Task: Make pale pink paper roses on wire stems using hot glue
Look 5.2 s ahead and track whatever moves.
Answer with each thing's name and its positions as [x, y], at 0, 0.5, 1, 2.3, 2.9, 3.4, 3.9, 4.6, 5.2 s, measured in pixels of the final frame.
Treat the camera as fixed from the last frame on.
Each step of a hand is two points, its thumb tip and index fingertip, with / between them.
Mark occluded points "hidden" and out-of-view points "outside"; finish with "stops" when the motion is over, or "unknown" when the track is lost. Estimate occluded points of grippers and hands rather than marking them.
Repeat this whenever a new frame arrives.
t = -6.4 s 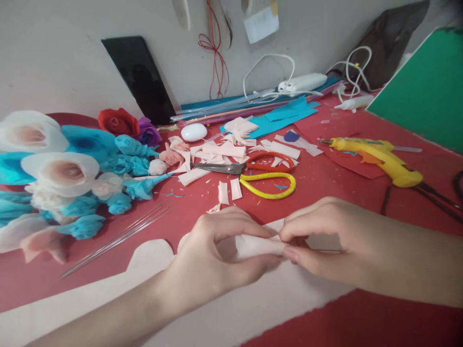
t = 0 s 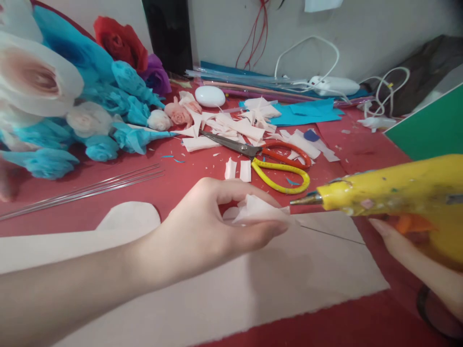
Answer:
pale pink paper rose on wire stem: [259, 212] [260, 211] [258, 215] [260, 221] [264, 219] [260, 212] [264, 214] [267, 207] [270, 193]
yellow hot glue gun: hidden hidden [420, 152] [417, 174] stops
left hand: [288, 224]/[285, 230] [282, 224]/[285, 227] [281, 226]/[278, 234] [282, 233]/[286, 231] [283, 231]/[290, 241] [288, 225]/[275, 236] unknown

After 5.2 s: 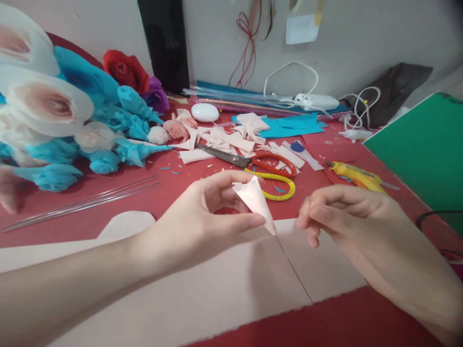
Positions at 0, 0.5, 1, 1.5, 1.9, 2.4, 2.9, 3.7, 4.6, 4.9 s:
pale pink paper rose on wire stem: [255, 201] [255, 201] [255, 200] [254, 201] [255, 201] [258, 204] [261, 209] [261, 210] [260, 209] [259, 207]
left hand: [269, 218]/[258, 187] [270, 215]/[261, 192] [270, 215]/[258, 187] [270, 215]/[259, 191] [272, 214]/[261, 192] [271, 223]/[263, 193] [273, 231]/[274, 206] [276, 233]/[278, 210] [276, 228]/[277, 206] [274, 225]/[271, 201]
right hand: [301, 205]/[305, 222] [299, 190]/[294, 196] [299, 189]/[293, 185] [299, 193]/[299, 177] [292, 191]/[305, 194] [274, 216]/[273, 247] [269, 227]/[263, 245] [270, 216]/[269, 244] [280, 210]/[267, 250] [286, 207]/[267, 246]

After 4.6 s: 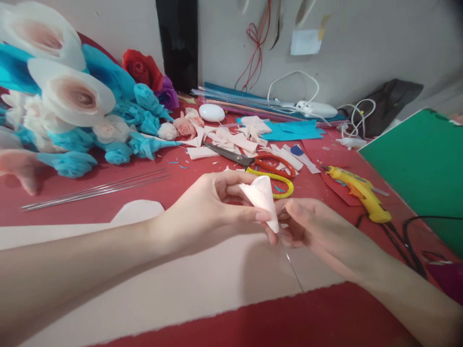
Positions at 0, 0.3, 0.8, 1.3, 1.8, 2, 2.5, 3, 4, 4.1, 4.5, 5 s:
pale pink paper rose on wire stem: [263, 200] [262, 199] [259, 192] [258, 192] [268, 193] [310, 159] [350, 126] [357, 121] [365, 121] [366, 122] [374, 118] [363, 127]
left hand: [277, 217]/[279, 197] [275, 214]/[273, 195] [271, 210]/[263, 195] [273, 207]/[265, 192] [285, 213]/[272, 187] [286, 198]/[273, 171] [278, 181]/[280, 185] [318, 195]/[329, 176] [318, 179]/[315, 177] [322, 179]/[314, 177] [314, 170]/[316, 175] [323, 143]/[315, 154]
right hand: [281, 201]/[268, 237] [287, 198]/[268, 234] [292, 187]/[291, 195] [286, 187]/[298, 195] [274, 217]/[261, 220] [302, 187]/[287, 201] [351, 145]/[351, 167] [360, 142]/[375, 161] [360, 147]/[339, 168] [359, 148]/[337, 171] [366, 146]/[343, 169] [365, 150]/[386, 181]

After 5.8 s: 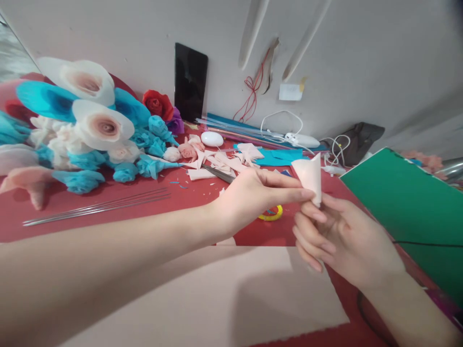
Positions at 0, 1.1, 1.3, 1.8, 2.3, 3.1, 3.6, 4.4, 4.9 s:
pale pink paper rose on wire stem: [310, 176] [321, 165] [326, 164] [347, 156] [358, 153] [342, 160] [345, 160] [336, 158] [334, 158]
left hand: [315, 196]/[317, 203] [304, 185]/[300, 196] [298, 175]/[293, 187] [298, 198]/[295, 192] [291, 194]/[297, 197] [290, 201]/[291, 215] [275, 187]/[266, 198] [248, 184]/[232, 185] [242, 184]/[235, 181]
right hand: [315, 192]/[324, 226] [326, 185]/[316, 215] [329, 182]/[319, 213] [345, 177]/[338, 202] [358, 170]/[346, 204] [345, 174]/[336, 215] [350, 173]/[350, 215] [341, 174]/[338, 210] [336, 179]/[335, 207]

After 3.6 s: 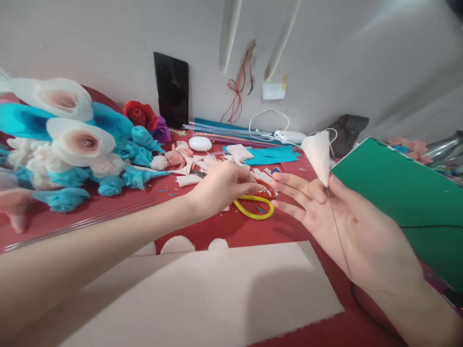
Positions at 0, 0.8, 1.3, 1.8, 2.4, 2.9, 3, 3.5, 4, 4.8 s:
pale pink paper rose on wire stem: [318, 156] [312, 154] [310, 154] [312, 153] [297, 167] [307, 204] [310, 216] [299, 192] [287, 244] [238, 228]
left hand: [261, 187]/[254, 198] [236, 186]/[221, 188] [230, 186]/[224, 184] [247, 173]/[245, 168] [306, 195]/[314, 207] [297, 200]/[296, 195] [301, 208]/[295, 199] [313, 236]/[304, 214] [294, 253]/[297, 235] [168, 242]/[178, 242]
right hand: [326, 168]/[326, 209] [319, 169]/[317, 205] [315, 175]/[315, 202] [314, 172]/[311, 200] [300, 191]/[280, 218] [287, 209]/[286, 185] [287, 210]/[288, 187] [295, 213]/[281, 212] [290, 241]/[287, 246] [242, 242]/[236, 249]

